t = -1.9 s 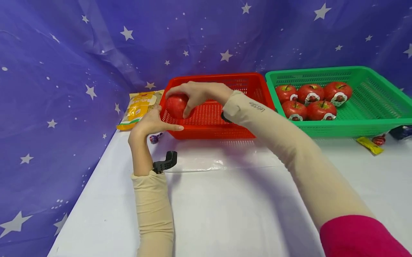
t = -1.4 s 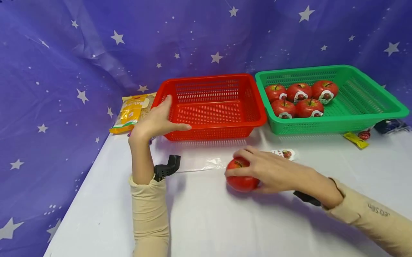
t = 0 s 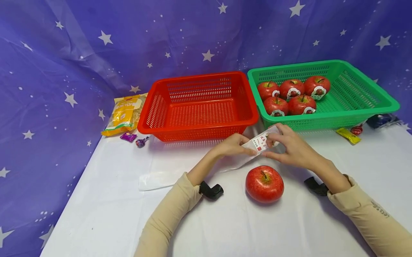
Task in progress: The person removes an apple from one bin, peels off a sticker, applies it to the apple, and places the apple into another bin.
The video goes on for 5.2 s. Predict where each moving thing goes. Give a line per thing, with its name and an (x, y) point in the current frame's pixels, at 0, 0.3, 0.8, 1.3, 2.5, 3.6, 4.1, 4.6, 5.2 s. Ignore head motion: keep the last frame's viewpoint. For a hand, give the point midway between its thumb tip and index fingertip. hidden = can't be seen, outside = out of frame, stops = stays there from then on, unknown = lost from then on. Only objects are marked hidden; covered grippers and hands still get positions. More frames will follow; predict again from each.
red apple: (265, 184) (265, 184) (265, 184) (265, 184) (265, 184) (259, 165) (264, 167) (266, 173) (268, 172)
white apple label sticker: (263, 143) (261, 149) (272, 138) (273, 127) (284, 143) (266, 170) (270, 176) (270, 174) (269, 171)
long white sticker backing strip: (218, 168) (219, 170) (218, 170) (195, 161) stops
left hand: (254, 154) (259, 155) (254, 155) (249, 141) (269, 162) (258, 165) (267, 172) (269, 176) (272, 159)
right hand: (268, 151) (262, 157) (278, 137) (280, 132) (289, 136) (264, 170) (260, 159) (260, 159) (260, 152)

